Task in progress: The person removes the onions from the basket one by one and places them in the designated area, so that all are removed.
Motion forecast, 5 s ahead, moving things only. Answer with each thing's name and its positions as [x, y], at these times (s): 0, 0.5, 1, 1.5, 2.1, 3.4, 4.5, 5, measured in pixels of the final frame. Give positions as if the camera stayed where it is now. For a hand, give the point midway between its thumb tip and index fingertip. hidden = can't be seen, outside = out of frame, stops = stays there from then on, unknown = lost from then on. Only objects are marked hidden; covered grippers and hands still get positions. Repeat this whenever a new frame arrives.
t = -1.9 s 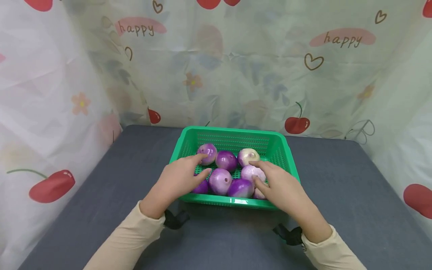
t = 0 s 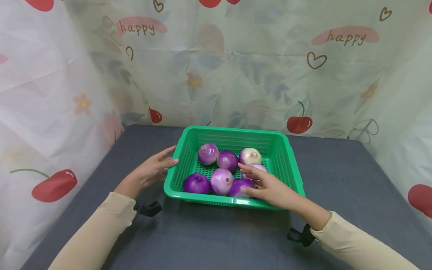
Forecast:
purple onion: [242, 189] [242, 189] [242, 190] [242, 190] [244, 184] [302, 142] [307, 148] [304, 152]
right hand: [239, 175] [237, 181] [237, 185] [236, 188] [243, 180] [303, 138] [305, 145] [301, 151]

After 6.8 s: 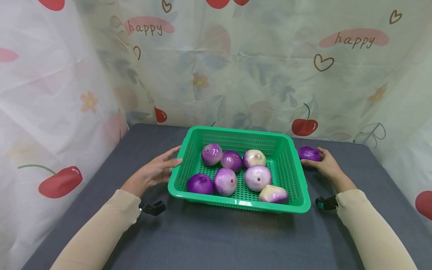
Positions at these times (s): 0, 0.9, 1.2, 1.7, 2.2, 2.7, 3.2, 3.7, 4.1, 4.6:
cream and purple onion: [273, 194] [273, 194] [273, 194] [273, 194] [270, 195] [262, 194] [260, 192] [268, 186] [286, 171] [312, 145]
right hand: [307, 152] [321, 127] [299, 135] [263, 170] [259, 184] [256, 190] [253, 189] [263, 182] [282, 166] [308, 142]

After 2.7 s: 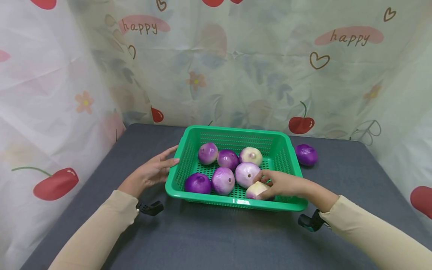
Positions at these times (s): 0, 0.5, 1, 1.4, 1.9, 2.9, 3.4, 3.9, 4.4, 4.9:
cream and purple onion: [260, 192] [258, 191] [266, 185] [283, 169] [309, 143] [329, 142] [333, 151] [331, 154] stops
right hand: [254, 188] [251, 188] [261, 180] [279, 165] [305, 140] [326, 138] [330, 147] [329, 151] stops

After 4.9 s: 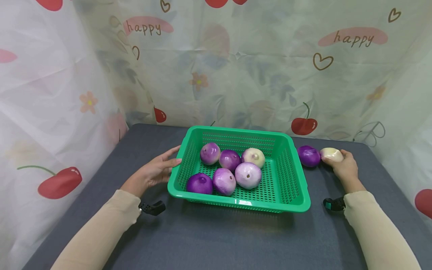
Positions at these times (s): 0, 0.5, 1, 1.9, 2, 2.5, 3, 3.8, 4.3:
large lilac and purple onion: [248, 175] [248, 175] [248, 175] [248, 175] [248, 175] [248, 175] [248, 176] [248, 183] [249, 186]
right hand: [330, 153] [331, 152] [332, 151] [290, 130] [279, 137] [251, 160] [246, 166] [244, 179] [244, 181]

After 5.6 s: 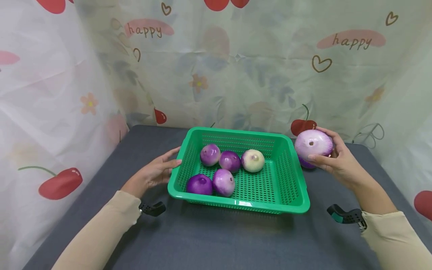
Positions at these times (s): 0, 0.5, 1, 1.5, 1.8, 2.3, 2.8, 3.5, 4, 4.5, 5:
large lilac and purple onion: [314, 146] [333, 147] [342, 146] [351, 143] [356, 141] [365, 147] [364, 158] [358, 161] stops
right hand: [309, 143] [336, 136] [343, 138] unknown

